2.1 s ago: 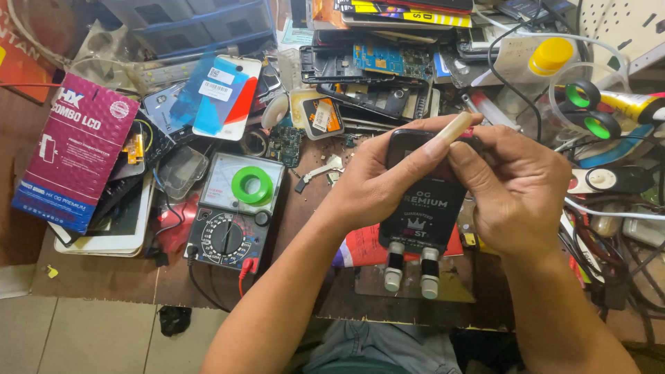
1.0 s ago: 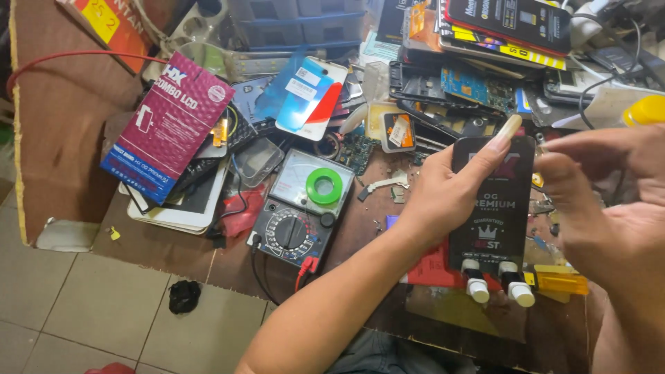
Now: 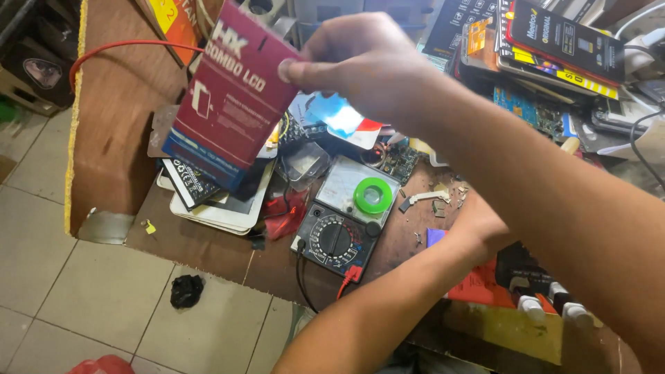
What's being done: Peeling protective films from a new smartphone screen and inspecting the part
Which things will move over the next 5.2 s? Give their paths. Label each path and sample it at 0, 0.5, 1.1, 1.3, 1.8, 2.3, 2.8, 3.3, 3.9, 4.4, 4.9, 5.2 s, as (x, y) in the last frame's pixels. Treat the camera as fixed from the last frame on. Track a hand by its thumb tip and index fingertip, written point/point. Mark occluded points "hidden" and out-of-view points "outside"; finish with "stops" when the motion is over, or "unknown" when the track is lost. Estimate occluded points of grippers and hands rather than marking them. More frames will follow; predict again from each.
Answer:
black smartphone with printed screen film and two clamps: (525, 265) (570, 246) (628, 256) (611, 263) (593, 256) (619, 270) (594, 260) (577, 238) (562, 244) (546, 250) (569, 317) (563, 316)
magenta and blue Combo LCD pouch: (231, 99) (612, 64) outside (660, 209) outside outside (653, 249) (632, 196) (540, 101) (526, 194) stops
small strip of clear tape: hidden hidden hidden hidden hidden hidden hidden hidden hidden (591, 168) outside (664, 264)
left hand: (541, 173)/(513, 196) (604, 191)/(621, 181) (664, 208)/(657, 222) (663, 228)/outside (642, 219)/(636, 215) (662, 247)/outside (630, 223)/(638, 218) (621, 180)/(637, 142) (598, 190)/(609, 186) (576, 191)/(583, 200) (624, 275)/(574, 285) (613, 280)/(570, 287)
right hand: (283, 71)/(304, 78) outside outside outside outside outside outside outside/(652, 205) outside/(593, 92) outside outside outside

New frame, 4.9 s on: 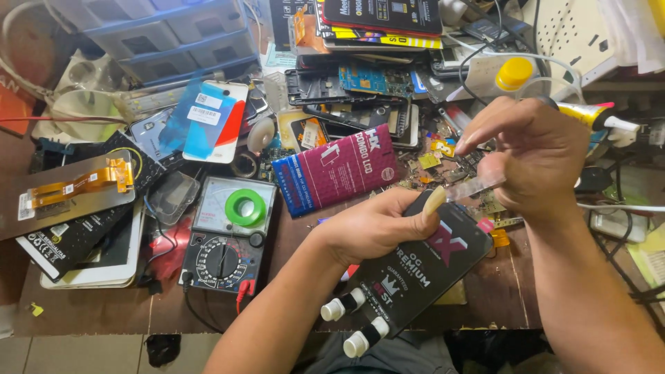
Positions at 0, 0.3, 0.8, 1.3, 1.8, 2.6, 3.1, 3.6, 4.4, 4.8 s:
black smartphone with printed screen film and two clamps: (414, 266) (417, 265) (415, 266) (415, 266) (415, 267) (418, 245) (416, 250) (419, 251) (423, 245) (429, 251)
small strip of clear tape: (473, 187) (466, 194) (461, 199) (460, 203) (458, 199) (445, 189) (444, 192) (446, 193) (448, 193) (451, 194)
left hand: (440, 213)/(419, 233) (444, 219)/(424, 235) (445, 215)/(431, 243) (446, 220)/(427, 240) (447, 221)/(420, 241) (455, 207)/(433, 228) (463, 217)/(448, 230) (456, 224)/(421, 232) (467, 220)/(434, 233) (471, 227)/(437, 232)
right hand: (476, 161)/(476, 142) (475, 180)/(465, 155) (469, 191)/(459, 160) (471, 194)/(452, 163) (464, 187)/(448, 165) (513, 155)/(460, 151) (457, 190)/(464, 199) (436, 214)/(448, 182) (459, 183)/(465, 189) (459, 187)/(466, 195)

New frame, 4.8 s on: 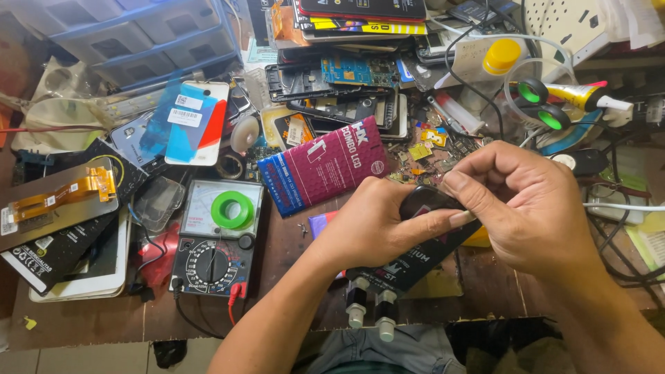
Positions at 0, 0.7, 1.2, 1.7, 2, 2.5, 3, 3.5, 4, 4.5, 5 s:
black smartphone with printed screen film and two clamps: (418, 247) (432, 251) (451, 254) (453, 253) (392, 203) (375, 188) (350, 171) (364, 156) (392, 147) (353, 143) (343, 154)
left hand: (458, 221)/(425, 227) (474, 241)/(419, 246) (484, 274)/(455, 253) (478, 275)/(477, 237) (384, 127)/(407, 141) (343, 123)/(341, 138) (293, 125)/(307, 128) (273, 136)/(335, 111) (385, 152)/(365, 112) (378, 152)/(324, 131) (290, 174)/(328, 139)
right hand: (446, 179)/(454, 187) (448, 200)/(461, 211) (473, 239)/(444, 203) (482, 236)/(447, 201) (483, 194)/(451, 166) (442, 204)/(401, 162) (367, 246)/(404, 167) (395, 226)/(446, 130) (458, 175)/(451, 98) (425, 188)/(481, 100) (327, 191)/(334, 178)

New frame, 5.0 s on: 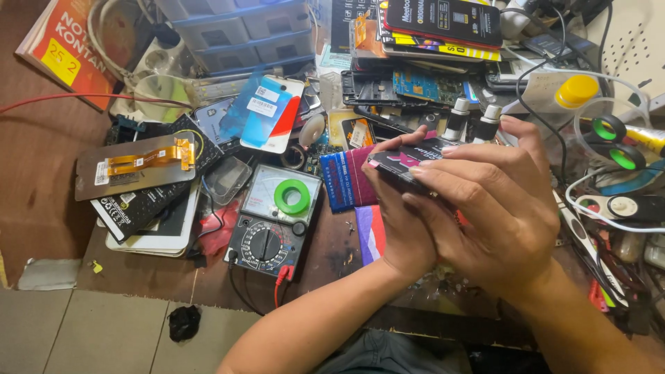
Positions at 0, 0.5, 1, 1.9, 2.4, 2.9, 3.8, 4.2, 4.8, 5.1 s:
black smartphone with printed screen film and two clamps: (424, 159) (421, 159) (422, 161) (423, 164) (421, 169) (427, 165) (456, 167) (458, 168) (420, 161) (425, 162)
left hand: (364, 171)/(402, 144) (363, 173)/(404, 144) (363, 175)/(408, 146) (367, 175)/(408, 148) (374, 173)/(409, 148) (450, 183)/(410, 152) (465, 176)/(427, 145) (462, 183)/(426, 135) (384, 143)/(414, 131) (400, 138)/(417, 122)
right hand: (412, 189)/(421, 179) (415, 177)/(417, 175) (416, 181)/(415, 178) (413, 185)/(415, 181) (409, 182)/(412, 175) (413, 206)/(446, 170) (472, 183)/(481, 179) (474, 184)/(473, 184) (453, 208)/(449, 190) (533, 245)/(537, 203)

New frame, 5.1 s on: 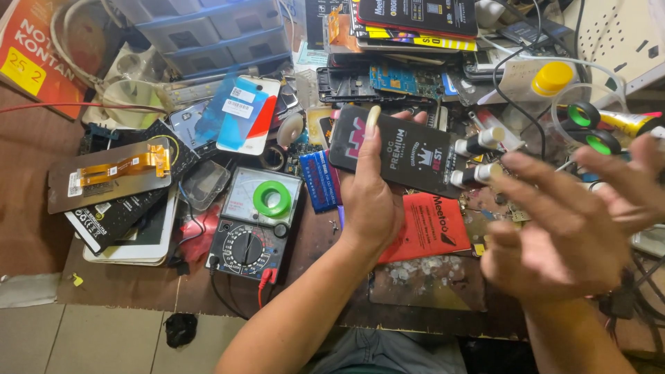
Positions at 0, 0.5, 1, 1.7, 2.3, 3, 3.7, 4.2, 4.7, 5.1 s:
black smartphone with printed screen film and two clamps: (398, 152) (419, 184) (434, 178) (422, 197) (437, 233) (438, 243) (450, 239) (432, 188) (443, 197) (432, 205)
left hand: (371, 129)/(388, 112) (420, 144)/(432, 124) (432, 138)/(423, 140) (430, 155)/(448, 139) (456, 196)/(469, 192) (462, 210)/(470, 206) (469, 203)/(473, 196) (441, 145)/(428, 138) (449, 161)/(431, 153) (452, 159)/(442, 159)
right hand: (496, 229)/(502, 186) (444, 174)/(440, 160) (450, 169)/(453, 162) (483, 158)/(474, 143) (496, 199)/(495, 168) (504, 217)/(501, 206) (520, 214)/(513, 201) (469, 168)/(472, 155) (472, 157)/(481, 183) (465, 160)/(460, 173)

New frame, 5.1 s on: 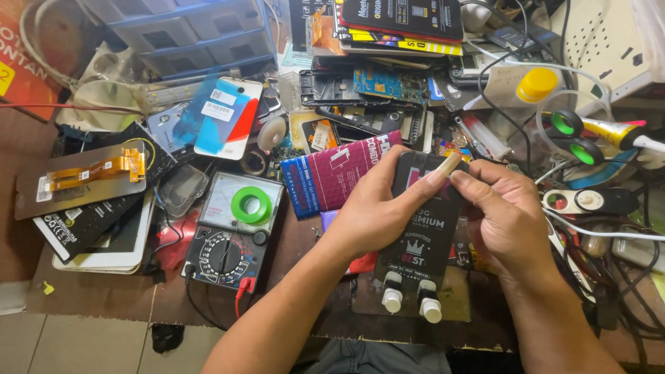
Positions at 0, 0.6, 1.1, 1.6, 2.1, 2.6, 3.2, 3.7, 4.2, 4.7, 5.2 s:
black smartphone with printed screen film and two clamps: (423, 220) (420, 221) (416, 221) (415, 218) (405, 205) (372, 199) (400, 193) (382, 208) (376, 209) (265, 257) (265, 257)
small strip of clear tape: (418, 164) (414, 163) (411, 162) (408, 161) (385, 150) (359, 139) hidden hidden hidden hidden hidden
left hand: (443, 174)/(433, 172) (428, 171)/(422, 169) (425, 173)/(418, 171) (426, 168)/(420, 166) (399, 158)/(390, 158) (373, 142)/(379, 156) (350, 143)/(382, 143) (215, 142)/(255, 124) (200, 151)/(210, 111) (247, 126)/(271, 126) (275, 143)/(301, 150)
right hand: (456, 173)/(452, 186) (456, 174)/(447, 178) (454, 174)/(441, 174) (451, 172)/(442, 183) (440, 200)/(438, 174) (438, 166)/(447, 135) (439, 188)/(438, 158) (395, 197)/(389, 177) (393, 189)/(393, 175) (153, 157)/(148, 118) (162, 183)/(91, 136)

